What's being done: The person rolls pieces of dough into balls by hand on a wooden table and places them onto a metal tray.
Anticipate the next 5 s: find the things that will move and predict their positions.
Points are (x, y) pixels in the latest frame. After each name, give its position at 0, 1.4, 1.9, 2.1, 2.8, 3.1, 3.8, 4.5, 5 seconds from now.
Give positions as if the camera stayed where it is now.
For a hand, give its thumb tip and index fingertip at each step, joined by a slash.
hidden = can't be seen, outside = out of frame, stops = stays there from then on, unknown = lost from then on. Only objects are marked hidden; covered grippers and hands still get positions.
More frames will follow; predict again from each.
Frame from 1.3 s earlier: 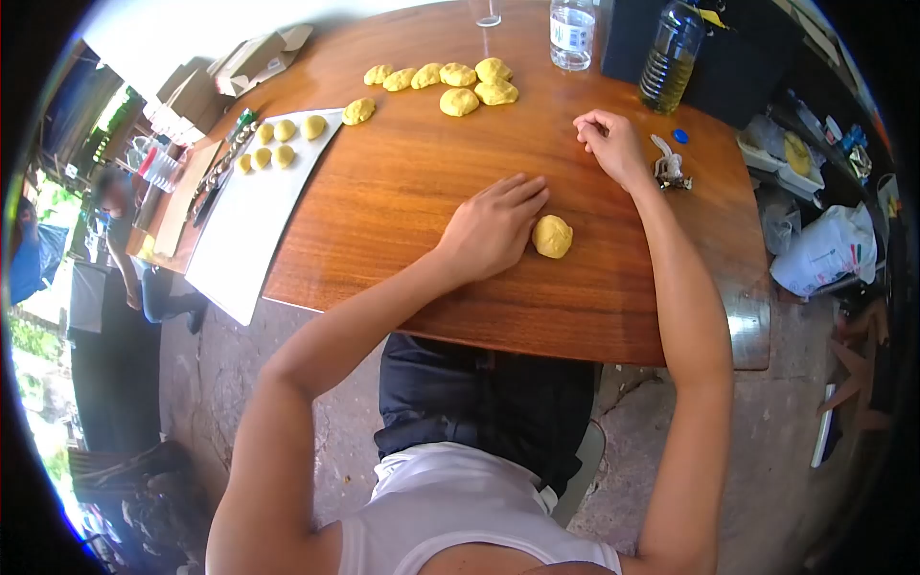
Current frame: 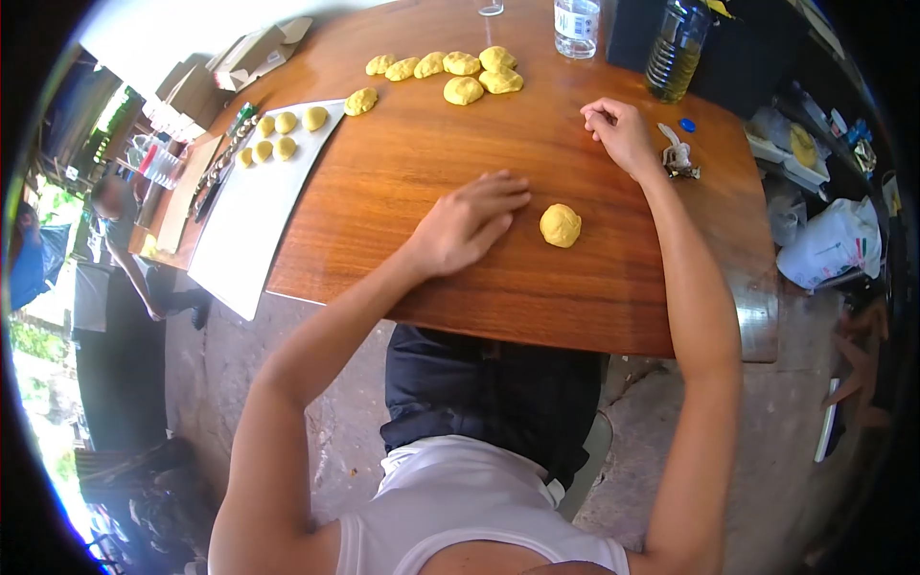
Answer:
smooth yellow dough ball: hidden (443, 232) (429, 229) (424, 228) (417, 238) hidden hidden hidden (476, 232)
left hand: (507, 220)/(525, 195) (453, 233)/(447, 221) (491, 222)/(483, 214) (440, 223)/(429, 216) (435, 232)/(425, 226) (502, 206)/(505, 192) (487, 276)/(502, 243) (464, 270)/(475, 238) (502, 237)/(514, 202)

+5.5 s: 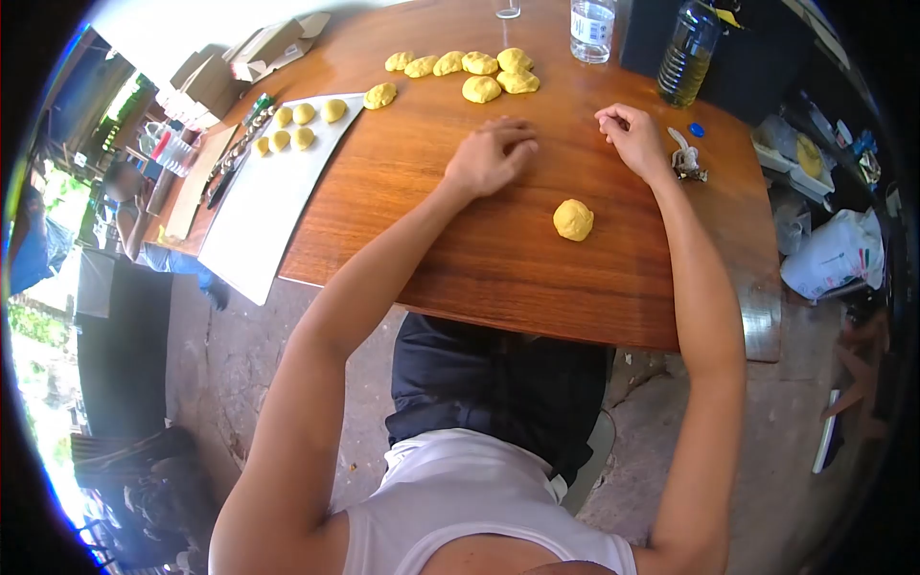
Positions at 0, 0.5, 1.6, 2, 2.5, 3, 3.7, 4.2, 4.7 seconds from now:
smooth yellow dough ball: (469, 208) (448, 194) (496, 226) (485, 216) (473, 205) (434, 247) (426, 223) (433, 234) (460, 218)
left hand: (527, 144)/(528, 131) (460, 175)/(460, 157) (511, 242)/(524, 204) (518, 160)/(522, 141) (485, 201)/(495, 172) (447, 251)/(446, 235) (441, 215)/(433, 212) (433, 252)/(440, 232) (473, 229)/(475, 208)

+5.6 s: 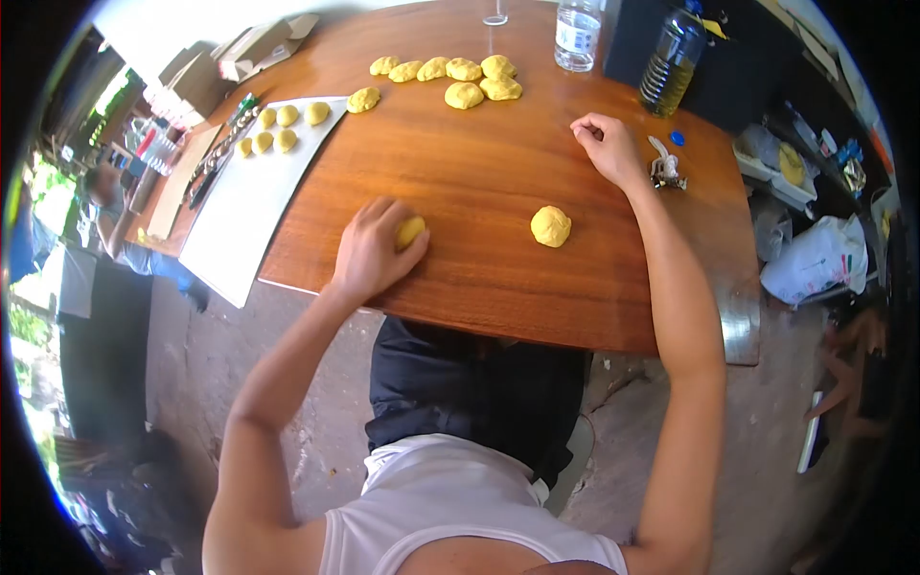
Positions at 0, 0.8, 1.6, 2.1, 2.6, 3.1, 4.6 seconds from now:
smooth yellow dough ball: (410, 231) hidden hidden hidden (390, 243) hidden (434, 247)
left hand: (418, 233)/(410, 218) (470, 170)/(467, 149) (523, 208)/(533, 181) (444, 176)/(451, 164) (398, 260)/(402, 225) (489, 193)/(496, 170) (444, 265)/(461, 239)

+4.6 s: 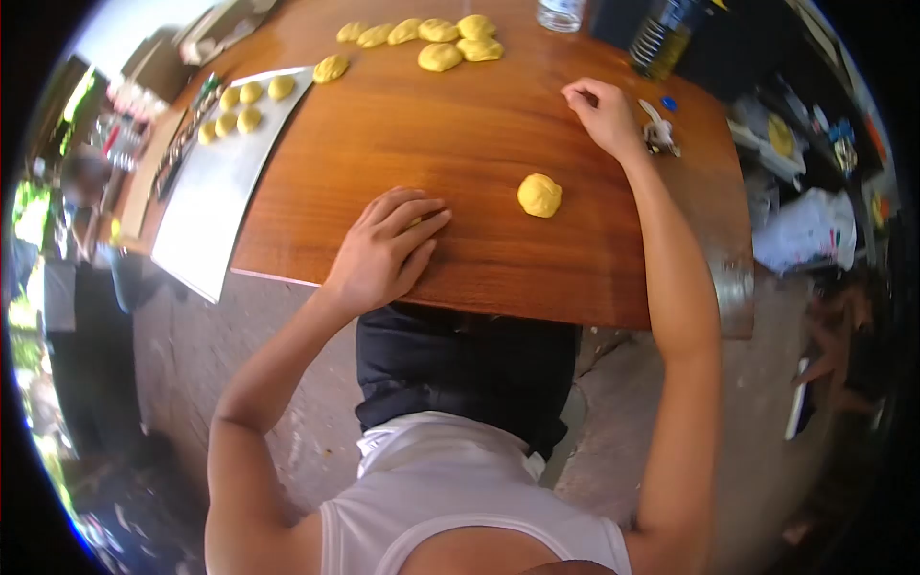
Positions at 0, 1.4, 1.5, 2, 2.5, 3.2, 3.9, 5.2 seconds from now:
smooth yellow dough ball: (413, 223) (416, 207) (418, 210) (437, 221) (447, 225) stops
left hand: (425, 242)/(442, 213) (390, 216)/(406, 168) (394, 223)/(410, 171) (432, 245)/(435, 192) (448, 249)/(452, 200) (439, 234)/(420, 200) (425, 225)/(423, 221) (446, 256)/(434, 196)

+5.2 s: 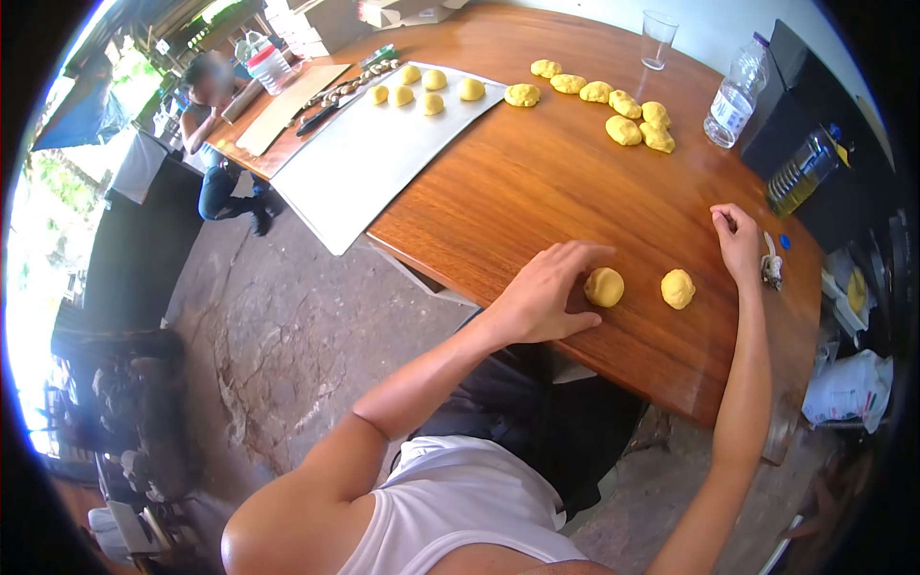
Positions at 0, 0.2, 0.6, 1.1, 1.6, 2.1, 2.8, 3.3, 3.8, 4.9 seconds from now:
smooth yellow dough ball: (604, 287) (605, 291) (593, 224) (592, 243) (590, 240) (594, 246) (598, 249) (592, 249) (617, 193) (587, 231)
left hand: (597, 311)/(607, 257) (590, 312)/(627, 274) (608, 246)/(589, 209) (601, 261)/(612, 223) (566, 254)/(614, 235) (580, 260)/(604, 230) (581, 162)/(587, 158) (583, 149)/(584, 154) stops
right hand: (716, 212)/(715, 213) (715, 212)/(714, 211) (716, 212)/(715, 213) (717, 214)/(715, 213) (684, 284)/(685, 271) (577, 291)/(596, 266) (581, 277)/(618, 232) (592, 263)/(579, 231) (611, 218)/(598, 190) (571, 243)/(560, 214)

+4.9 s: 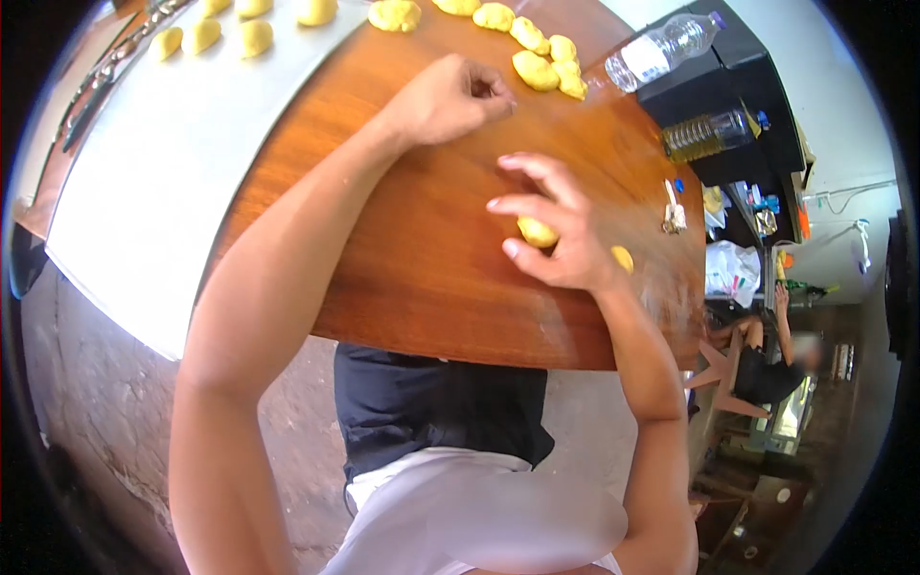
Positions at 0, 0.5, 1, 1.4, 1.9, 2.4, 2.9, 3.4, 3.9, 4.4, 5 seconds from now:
smooth yellow dough ball: (539, 229) (548, 236) (557, 229) (558, 255) (555, 254) (560, 255) (568, 259) (569, 249) (566, 246) (565, 248) (561, 229)
right hand: (511, 241)/(497, 205) (528, 246)/(529, 214) (539, 236)/(540, 202) (544, 273)/(528, 247) (544, 267)/(542, 233) (544, 265)/(540, 234) (557, 268)/(550, 231) (551, 262)/(545, 228) (549, 250)/(549, 212) (549, 244)/(541, 209) (527, 215)/(538, 198)

